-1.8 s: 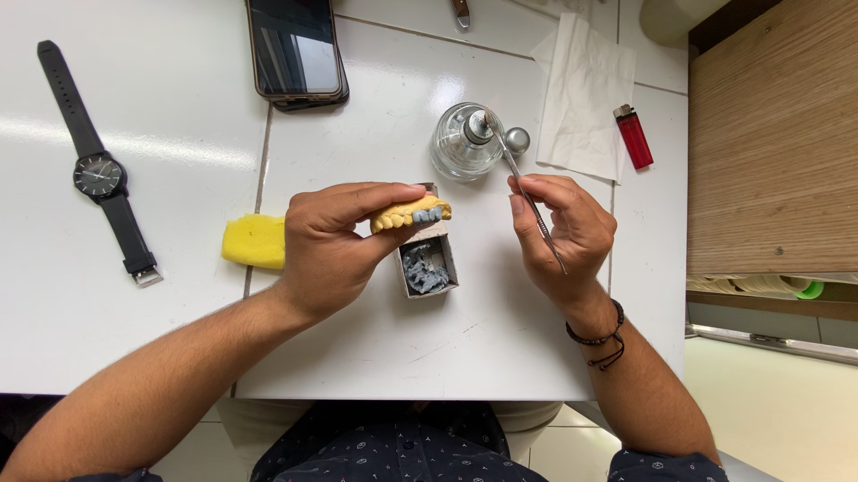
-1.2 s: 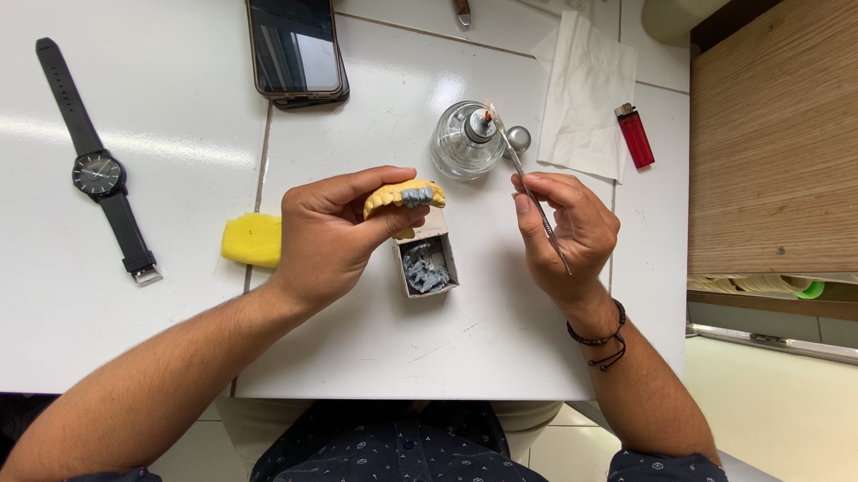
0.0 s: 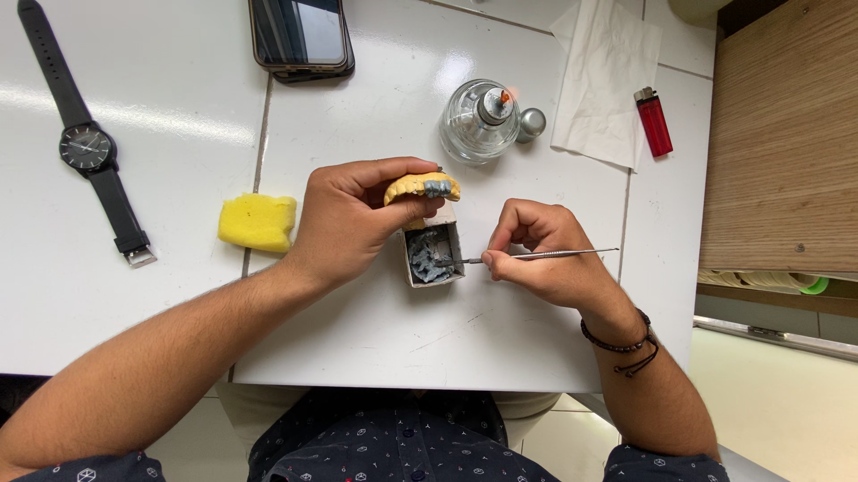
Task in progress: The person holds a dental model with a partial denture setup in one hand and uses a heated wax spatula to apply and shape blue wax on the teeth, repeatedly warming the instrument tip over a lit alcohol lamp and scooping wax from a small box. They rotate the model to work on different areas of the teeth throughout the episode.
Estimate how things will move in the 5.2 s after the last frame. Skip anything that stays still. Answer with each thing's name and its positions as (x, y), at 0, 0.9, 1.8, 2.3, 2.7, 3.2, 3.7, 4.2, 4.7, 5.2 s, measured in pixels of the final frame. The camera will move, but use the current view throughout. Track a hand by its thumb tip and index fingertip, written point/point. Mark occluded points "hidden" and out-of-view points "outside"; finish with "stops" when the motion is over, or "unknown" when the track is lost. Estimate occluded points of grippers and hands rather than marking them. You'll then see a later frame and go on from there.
yellow dental model with blue wax teeth: (422, 187) (444, 226) (461, 223) (462, 223) (465, 221) (467, 221) (469, 219) (467, 223) (471, 232) (472, 230)
metal wax spatula: (531, 256) (621, 275) (662, 289) (666, 293) (668, 294) (678, 302) (673, 300) (668, 303) (729, 217) (624, 221)
left hand: (429, 203)/(436, 171) (437, 241)/(460, 204) (450, 231)/(487, 193) (452, 229)/(486, 191) (452, 232)/(486, 191) (455, 232)/(490, 190) (451, 229)/(489, 186) (452, 232)/(486, 190) (463, 239)/(490, 201) (476, 239)/(493, 198)
right hand: (483, 257)/(497, 256) (545, 253)/(573, 260) (569, 250)/(599, 265) (573, 254)/(601, 269) (574, 255)/(604, 271) (584, 259)/(612, 275) (580, 257)/(608, 273) (575, 261)/(605, 276) (685, 177)/(705, 188) (614, 181)/(631, 177)

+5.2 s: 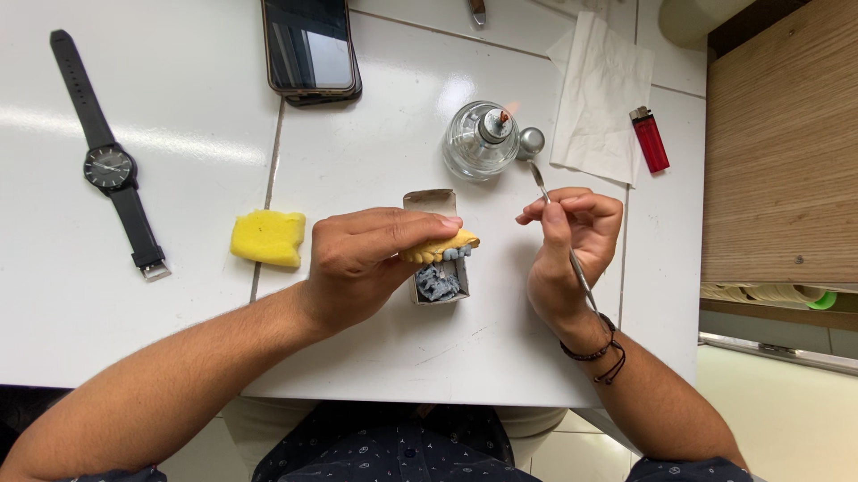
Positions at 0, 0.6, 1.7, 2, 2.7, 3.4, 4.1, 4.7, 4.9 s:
yellow dental model with blue wax teeth: (441, 248) (437, 242) (435, 244) (435, 243) (436, 246) (441, 255) (460, 297) (458, 294) (458, 272)
metal wax spatula: (564, 240) hidden (614, 203) (617, 207) (594, 200) (584, 250) (549, 314) (545, 311) (538, 291)
left hand: (446, 254)/(454, 225) (438, 244)/(449, 219) (439, 244)/(449, 221) (438, 245)/(447, 220) (441, 249)/(448, 226) (442, 262)/(450, 233) (456, 298)/(466, 272) (458, 295)/(466, 272) (453, 275)/(467, 252)
right hand: (555, 210)/(569, 207) outside/(669, 463) (618, 179)/(595, 170) (608, 172)/(589, 183) (574, 169)/(567, 184) (522, 256)/(542, 227) (481, 308)/(492, 297) (479, 308)/(489, 297) (476, 284)/(489, 275)

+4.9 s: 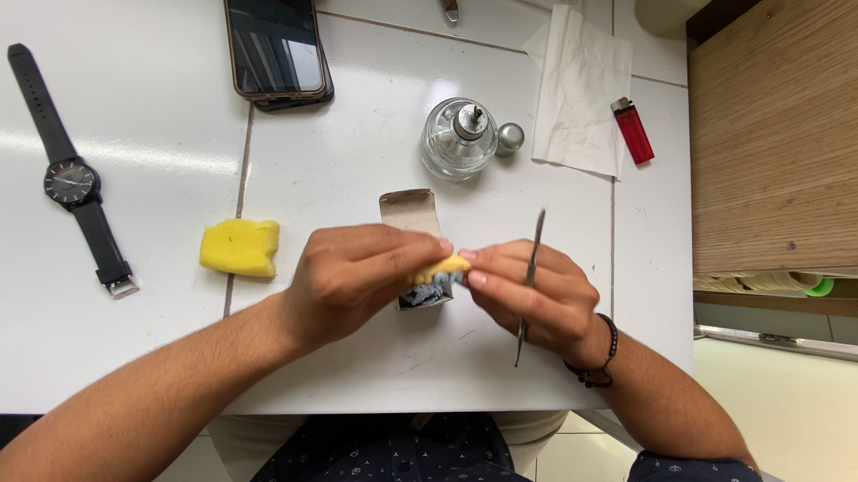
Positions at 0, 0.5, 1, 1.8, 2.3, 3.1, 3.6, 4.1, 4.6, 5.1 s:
yellow dental model with blue wax teeth: (440, 269) (447, 265) (444, 269) (446, 268) (440, 258) (434, 247) (432, 246) (441, 254) (456, 307) (456, 305)
metal wax spatula: (528, 285) (544, 289) (540, 288) (540, 285) (533, 275) (529, 268) (527, 267) (537, 279) (555, 319) (555, 316)
left hand: (434, 273)/(448, 247) (433, 264)/(443, 235) (429, 268)/(441, 240) (433, 275)/(449, 240) (433, 274)/(445, 234) (435, 261)/(445, 230) (433, 259)/(444, 231) (431, 270)/(445, 230) (437, 310)/(457, 280) (434, 305)/(453, 278)
right hand: (461, 281)/(473, 271) (470, 276)/(486, 270) (466, 279)/(483, 273) (468, 275)/(485, 269) (463, 271)/(481, 262) (461, 265)/(478, 253) (460, 264)/(476, 252) (467, 270)/(482, 261) (478, 308)/(494, 303) (478, 310)/(495, 302)

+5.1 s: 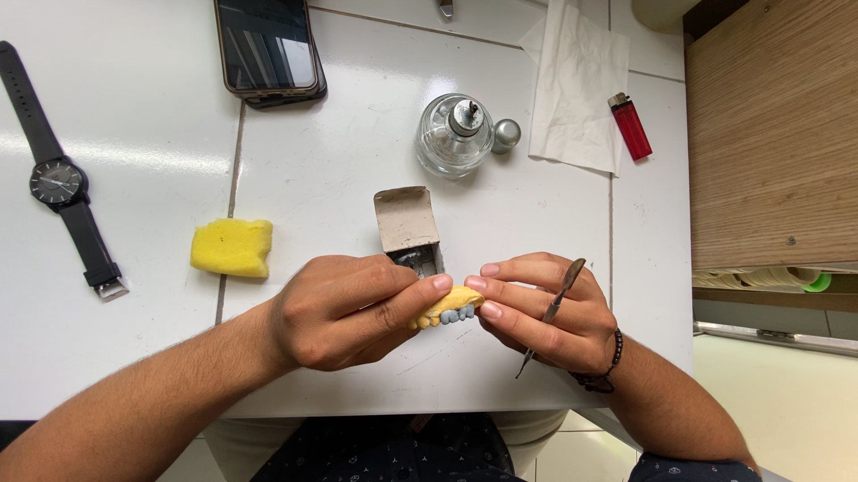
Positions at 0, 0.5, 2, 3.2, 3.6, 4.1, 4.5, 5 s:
yellow dental model with blue wax teeth: (448, 305) (414, 226) (442, 291) (411, 230) (405, 222) (378, 191) (384, 198) (389, 203)
metal wax spatula: (548, 316) (544, 224) (504, 176) (504, 177) (505, 176) (528, 230) (515, 280) (513, 281)
left hand: (426, 306)/(444, 278) (403, 233)/(414, 197) (429, 295)/(441, 261) (414, 242)/(419, 210) (408, 232)/(410, 204) (379, 203)/(381, 180) (385, 211)/(384, 186) (395, 216)/(392, 190)
right hand: (471, 310)/(487, 302) (523, 212)/(536, 200) (498, 194)/(498, 181) (499, 193)/(500, 182) (499, 193)/(502, 181) (527, 232)/(519, 229) (471, 288)/(501, 285) (463, 290)/(494, 287)

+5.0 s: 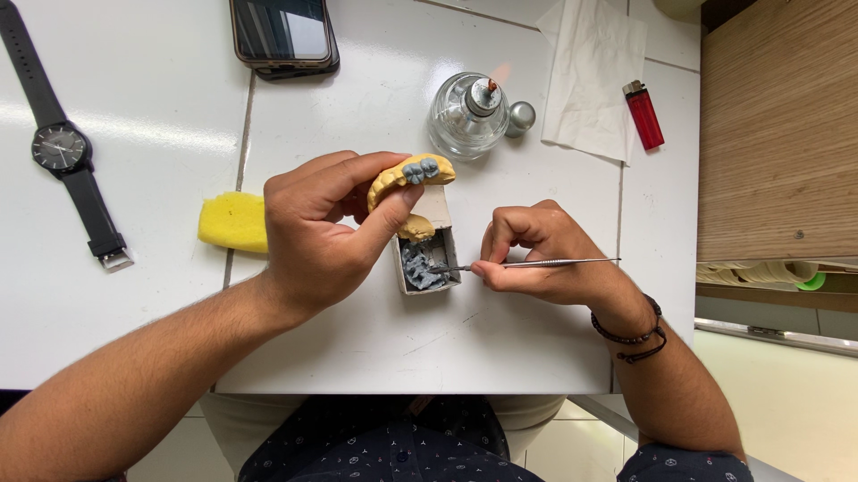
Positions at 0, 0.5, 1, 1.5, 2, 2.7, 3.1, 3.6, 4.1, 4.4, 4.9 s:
yellow dental model with blue wax teeth: (409, 175) (419, 188) (436, 226) (434, 228) (433, 229) (428, 209) (430, 207) (431, 205) (430, 205) (385, 140) (407, 164)
metal wax spatula: (527, 264) (592, 223) (581, 253) (584, 256) (585, 258) (599, 177) (565, 148) (561, 147) (562, 147) (568, 215) (521, 244)
left hand: (414, 189)/(412, 162) (424, 199)/(425, 181) (438, 239)/(445, 220) (440, 240)/(445, 221) (438, 241)/(444, 221) (430, 218)/(436, 196) (432, 218)/(439, 196) (434, 217)/(440, 195) (433, 218)/(437, 194) (383, 155)/(388, 136) (408, 177)/(410, 156)
right hand: (475, 271)/(507, 269) (575, 226)/(569, 219) (526, 244)/(548, 246) (516, 249)/(535, 248) (518, 246)/(537, 248) (584, 164)/(572, 143) (565, 141)/(559, 131) (560, 139)/(553, 128) (557, 144)/(550, 127) (528, 227)/(537, 222) (474, 258)/(495, 258)

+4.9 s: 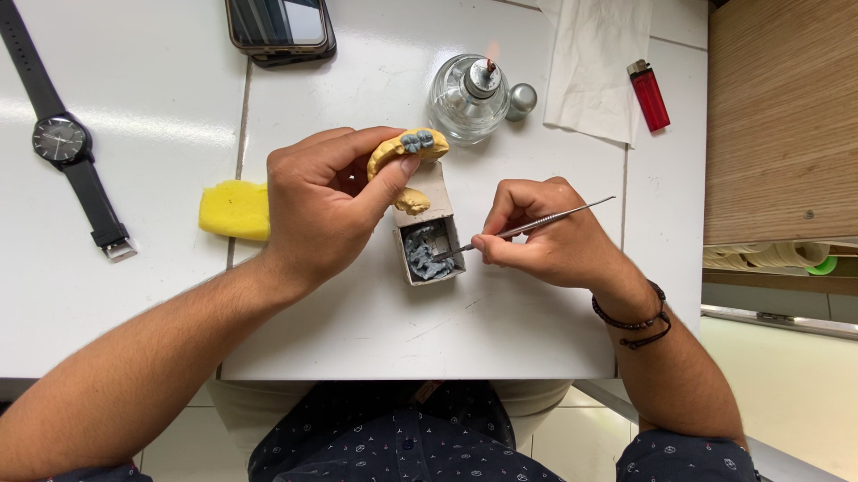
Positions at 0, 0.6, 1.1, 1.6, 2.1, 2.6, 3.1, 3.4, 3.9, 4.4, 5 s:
yellow dental model with blue wax teeth: (406, 147) (434, 191) stops
metal wax spatula: (524, 228) (590, 203) (588, 227) (588, 228) (586, 229) (569, 144) (560, 135) (559, 133) (566, 135) (581, 223) (575, 226)
left hand: (407, 160)/(409, 139) (437, 202)/(444, 179) (440, 209)/(445, 186) (442, 212)/(447, 189) (440, 211)/(445, 188) (437, 201)/(441, 178) stops
right hand: (476, 243)/(498, 242) (541, 194)/(554, 196) (520, 208)/(536, 211) (521, 206)/(539, 210) (523, 210)/(537, 214) (569, 140)/(554, 112) (556, 129)/(544, 105) (556, 126)/(544, 103) (560, 131)/(555, 115) (528, 212)/(546, 213) (520, 214)/(536, 212)

